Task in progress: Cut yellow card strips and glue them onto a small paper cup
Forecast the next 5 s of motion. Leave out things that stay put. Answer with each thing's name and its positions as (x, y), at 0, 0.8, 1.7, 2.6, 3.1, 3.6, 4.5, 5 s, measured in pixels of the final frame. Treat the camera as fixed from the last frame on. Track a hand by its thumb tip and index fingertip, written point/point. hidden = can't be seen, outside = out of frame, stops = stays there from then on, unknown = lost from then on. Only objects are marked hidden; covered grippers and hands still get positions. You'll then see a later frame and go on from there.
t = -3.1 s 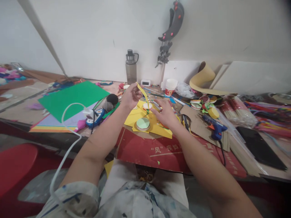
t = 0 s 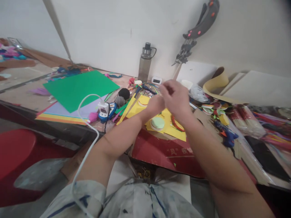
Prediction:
yellow card strip: hidden hidden (169, 97) (178, 103) (180, 103) (181, 102) stops
right hand: (156, 89)/(157, 93) (170, 108)/(166, 110) (170, 106)/(170, 108) (182, 99)/(183, 100) (185, 97)/(190, 98) (183, 98)/(191, 95) (187, 96)/(190, 95) (192, 94)/(195, 95)

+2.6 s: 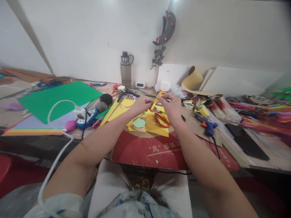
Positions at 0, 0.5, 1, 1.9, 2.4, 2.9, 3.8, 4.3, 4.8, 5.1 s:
yellow card strip: (156, 101) (158, 102) (158, 100) (159, 100) (160, 101) (159, 97) (156, 94) (158, 92) (151, 95) (150, 96)
left hand: (155, 104)/(157, 107) (155, 106)/(158, 109) (162, 105)/(158, 110) (162, 106)/(158, 111) (160, 107)/(158, 110) (153, 99)/(151, 102) (150, 93)/(147, 95) (151, 89)/(153, 94) (153, 92)/(152, 96) (149, 93)/(148, 96)
right hand: (158, 97)/(160, 98) (161, 95)/(166, 96) (160, 96)/(166, 92) (162, 93)/(165, 93) (166, 92)/(170, 92) (168, 91)/(171, 91) (165, 93)/(168, 92) (168, 93)/(172, 93) (160, 96)/(164, 95) (157, 98)/(160, 93)

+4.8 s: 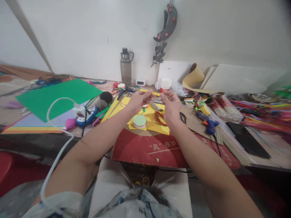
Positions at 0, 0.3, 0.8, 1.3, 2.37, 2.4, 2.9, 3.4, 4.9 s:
yellow card strip: (151, 93) (150, 94) (150, 94) (151, 92) (150, 93) (151, 93) (158, 101) (158, 102) (156, 95)
left hand: (154, 90)/(152, 93) (149, 91)/(148, 94) (151, 94)/(151, 98) (155, 95)/(151, 97) (153, 95)/(150, 96) (154, 96)/(151, 97) (158, 103)/(158, 105) (160, 105)/(157, 107) (158, 98)/(153, 99)
right hand: (161, 94)/(164, 93) (157, 96)/(160, 91) (152, 100)/(152, 102) (151, 101)/(151, 102) (152, 98)/(152, 99) (154, 96)/(153, 97) (161, 94)/(161, 96) unknown

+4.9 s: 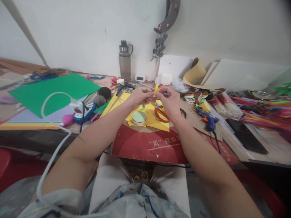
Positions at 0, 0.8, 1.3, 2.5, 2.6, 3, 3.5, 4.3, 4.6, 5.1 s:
right hand: (156, 93)/(158, 94) (156, 92)/(161, 92) (156, 92)/(161, 92) (157, 92)/(164, 88) (157, 93)/(164, 88) (157, 92)/(163, 88) (155, 90)/(154, 90) (157, 92)/(158, 92) stops

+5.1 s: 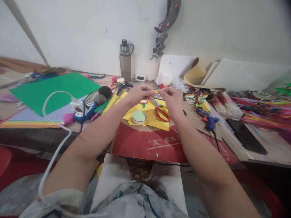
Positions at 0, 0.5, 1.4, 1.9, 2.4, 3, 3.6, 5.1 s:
red and yellow handled scissors: (159, 110) (159, 110) (159, 110) (160, 109) (159, 100) (158, 96) (155, 98) (154, 99)
yellow card strip: (156, 91) (154, 90) (154, 87) (143, 84) (139, 80) (137, 82) (138, 82) (141, 85)
left hand: (156, 92)/(153, 93) (153, 87)/(148, 88) (156, 86)/(152, 89) (146, 84)/(145, 86) (140, 81)/(140, 83) (136, 79)/(138, 81) (139, 80)/(139, 83) (142, 84)/(142, 86)
right hand: (159, 90)/(160, 93) (156, 92)/(156, 95) (156, 92)/(156, 94) (160, 101)/(162, 101) (160, 106)/(161, 100) (155, 103)/(156, 107) (154, 106)/(156, 110) (150, 102)/(154, 106)

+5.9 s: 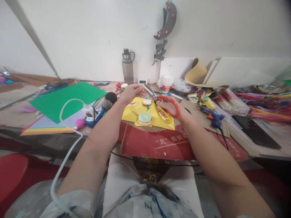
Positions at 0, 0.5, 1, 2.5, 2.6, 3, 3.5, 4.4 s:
red and yellow handled scissors: (157, 100) (158, 98) (169, 88) (161, 97) (162, 95) (167, 89) (161, 97) (161, 97)
yellow card strip: (144, 89) (144, 89) (152, 87) hidden hidden (152, 89) (142, 79) (144, 80)
left hand: (145, 87)/(144, 89) (146, 88)/(144, 90) (152, 81)/(151, 85) (155, 102)/(157, 103) (155, 103)/(156, 103) (151, 91)/(149, 92) (144, 80)/(141, 84) (145, 82)/(143, 85)
right hand: (154, 104)/(159, 110) (154, 103)/(161, 109) (157, 94)/(165, 84) (155, 106)/(157, 95) unknown

